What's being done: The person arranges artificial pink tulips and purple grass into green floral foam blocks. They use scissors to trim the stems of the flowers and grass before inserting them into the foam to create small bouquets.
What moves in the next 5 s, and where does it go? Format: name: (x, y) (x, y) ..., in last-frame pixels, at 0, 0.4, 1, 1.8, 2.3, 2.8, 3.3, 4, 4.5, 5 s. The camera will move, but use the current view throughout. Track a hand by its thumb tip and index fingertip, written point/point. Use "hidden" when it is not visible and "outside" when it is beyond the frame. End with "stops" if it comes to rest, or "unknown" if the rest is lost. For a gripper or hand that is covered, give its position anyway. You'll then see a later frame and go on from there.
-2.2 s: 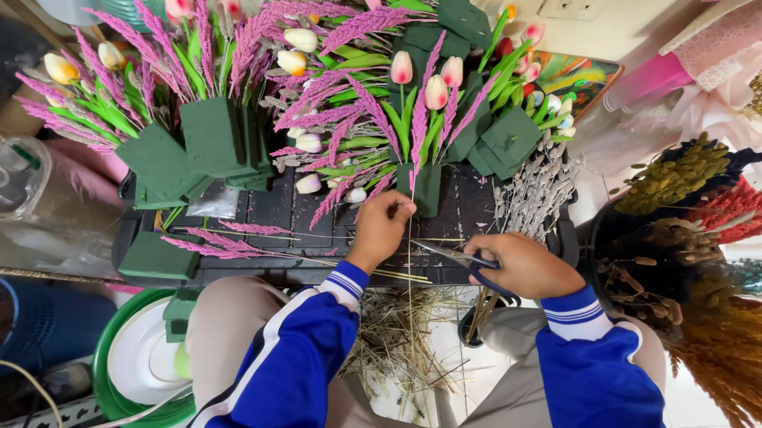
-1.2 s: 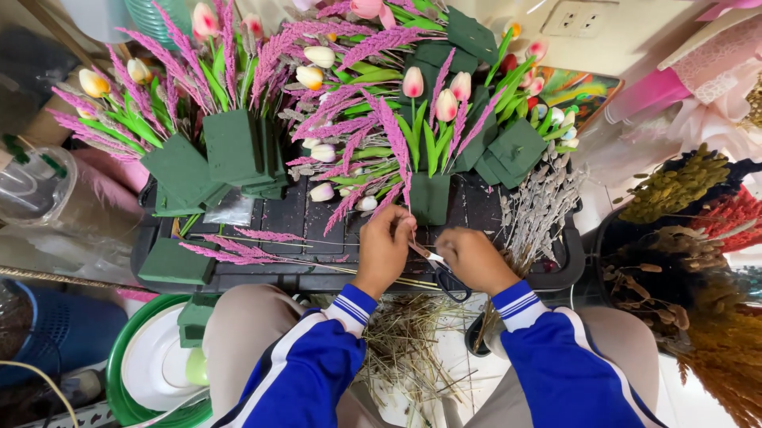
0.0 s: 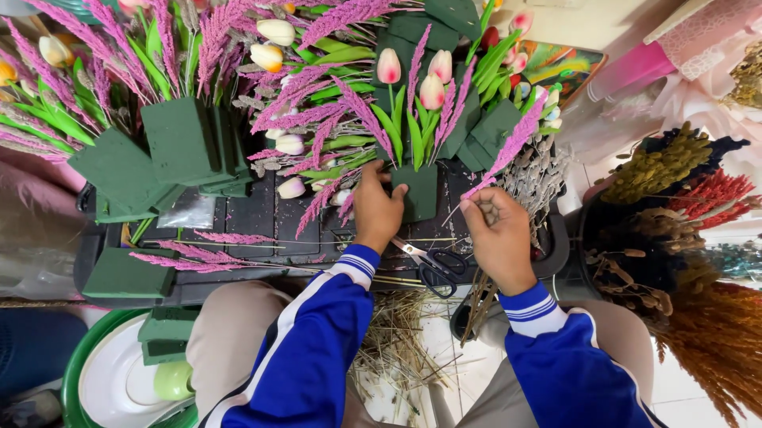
green foam block with pink tulip bouquet: (416, 190) (424, 198) (420, 205) (414, 205) (412, 206) (408, 206) (407, 203) (406, 204) (406, 204) (416, 209)
purple grass stem: (510, 149) (517, 163) (499, 177) (464, 192) (445, 196) (429, 191) (428, 182) (438, 175) (423, 184) (398, 154)
left hand: (403, 187)/(381, 164) (414, 202)/(402, 185) (409, 213)/(399, 200) (408, 214)/(399, 199) (408, 213)/(398, 200) (408, 213)/(399, 199) (408, 212)/(398, 198) (406, 211)/(397, 196) (407, 212)/(400, 197) (403, 204)/(395, 186)
right hand: (466, 203)/(465, 202) (460, 202)/(457, 198) (448, 206)/(445, 204) (439, 204)/(442, 220) (435, 205)/(442, 231) (430, 207)/(430, 223) (424, 203)/(428, 211) (422, 199)/(426, 207) (422, 203)/(425, 209) (444, 202)/(448, 203)

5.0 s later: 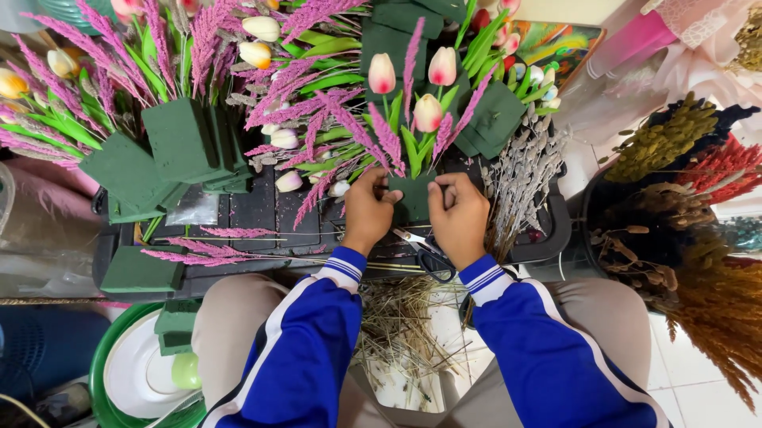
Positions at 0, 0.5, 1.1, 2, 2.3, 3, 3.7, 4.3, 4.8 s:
purple grass stem: (387, 140) (399, 138) (406, 156) (413, 148) (411, 147) (401, 138) (380, 119) (377, 119) (408, 132)
left hand: (398, 191)/(390, 174) (402, 201)/(397, 184) (399, 198)/(395, 181) (403, 198)/(398, 179) (403, 200)/(398, 182) (399, 197)/(394, 178) (402, 192)/(395, 177) (396, 193)/(391, 179) (408, 201)/(401, 184)
right hand: (435, 186)/(439, 186) (433, 182)/(438, 181) (435, 184)/(433, 184) (415, 189)/(421, 192) (417, 184)/(417, 189) (435, 177)/(436, 177) (435, 174)/(438, 172) (437, 171)/(440, 171) (415, 180)/(421, 179)

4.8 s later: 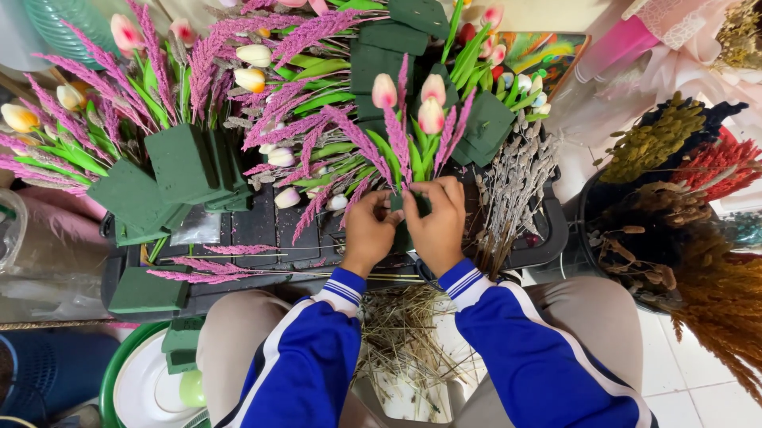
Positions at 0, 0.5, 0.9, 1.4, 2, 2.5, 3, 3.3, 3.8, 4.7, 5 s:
green foam block with pink tulip bouquet: (400, 208) (408, 212) (398, 204) (412, 220) (413, 219) (413, 223) (408, 223) (399, 211) (391, 210) (402, 216) (401, 216)
purple grass stem: (398, 145) (420, 137) (515, 126) (458, 130) (487, 120) (448, 119) (420, 134) (444, 171) (459, 137) (494, 102) (475, 101)
left hand: (403, 211)/(396, 195) (408, 212)/(400, 195) (378, 201)/(369, 188) (395, 214)/(389, 200) (399, 215)/(391, 201) (401, 217)/(393, 202) (403, 218)/(395, 201) (383, 207)/(373, 192) (372, 206)/(364, 191) (386, 212)/(380, 195) (384, 212)/(377, 196)
right hand: (407, 191)/(412, 190) (419, 179)/(419, 183) (474, 171)/(473, 171) (431, 184)/(432, 177) (444, 163)/(438, 160) (425, 170)/(419, 171) (411, 180)/(408, 181) (467, 168)/(464, 166) (458, 196)/(452, 194) (445, 159)/(446, 163) (435, 167)/(434, 169)

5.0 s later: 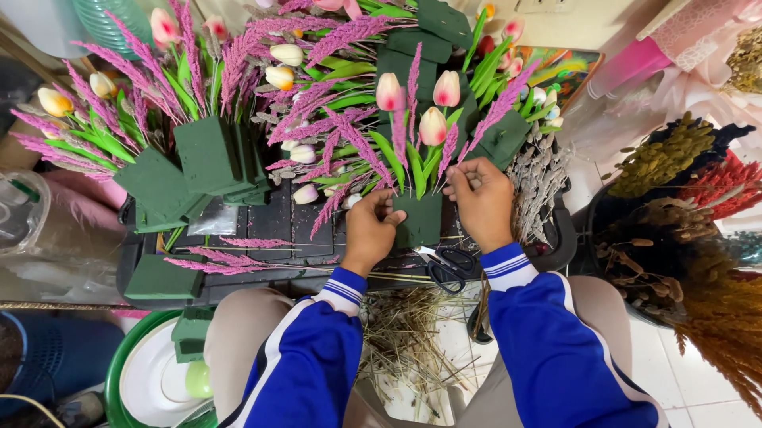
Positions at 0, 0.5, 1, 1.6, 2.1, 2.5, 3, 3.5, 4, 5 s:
purple grass stem: (498, 109) (499, 115) (515, 119) (507, 117) (469, 136) (478, 133) (483, 135) (465, 131) (469, 127) (483, 119)
right hand: (455, 171)/(454, 173) (450, 179)/(447, 180) (460, 173)/(456, 176) (460, 175)/(455, 177) (434, 192)/(434, 194) (439, 186)/(439, 188) (435, 189)/(437, 191) (437, 189)/(439, 189) (438, 188)/(435, 188) (426, 191)/(434, 193)

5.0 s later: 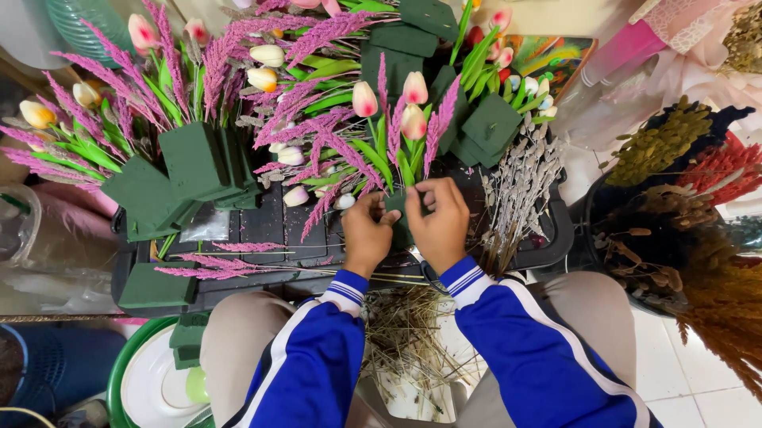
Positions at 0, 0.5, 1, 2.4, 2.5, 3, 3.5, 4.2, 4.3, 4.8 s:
right hand: (413, 189)/(421, 191) (406, 189)/(409, 194) (407, 192)/(410, 198) (402, 190)/(405, 194) (403, 189)/(406, 192) (407, 189)/(408, 195) (420, 190)/(424, 192) (421, 194)/(421, 196) (422, 195)/(421, 195) (410, 199)/(409, 198)

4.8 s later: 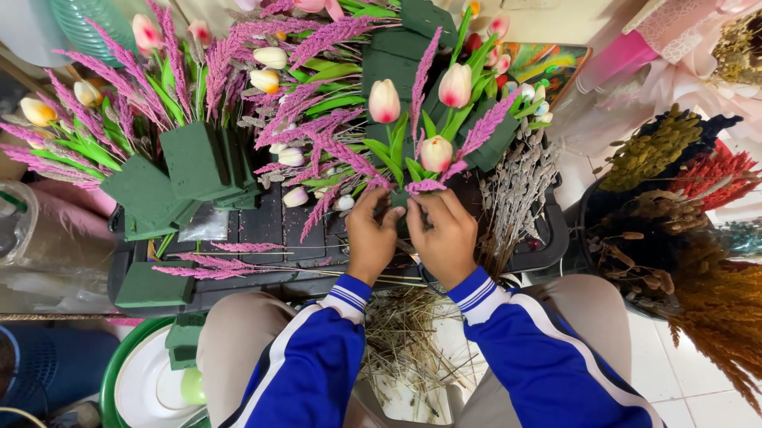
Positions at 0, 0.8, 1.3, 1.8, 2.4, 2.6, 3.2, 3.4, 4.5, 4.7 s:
black-handled scissors: (423, 266) (423, 266) (404, 258) (413, 261) (434, 271) (419, 291) (394, 291) (386, 295) (388, 269) (388, 270)
purple grass stem: (249, 247) (249, 247) (249, 247) (249, 247) (233, 252) (230, 252) (187, 259) (193, 273) (249, 264) (299, 242)
left hand: (400, 206)/(391, 190) (375, 206)/(362, 187) (379, 198)/(367, 177) (305, 282)/(308, 278) (290, 248)/(294, 243) (289, 242)/(297, 237) (270, 263)/(279, 258) (289, 271)/(292, 271) (334, 282)/(336, 280) (369, 283)/(369, 283)
right hand: (412, 200)/(411, 199) (424, 225)/(425, 212) (423, 264)/(426, 260) (435, 263)/(432, 239) (463, 277)/(454, 258) (440, 296)/(426, 277) (423, 291)/(406, 271) (421, 301)/(403, 271) (410, 274)/(403, 252) (403, 266)/(402, 266)

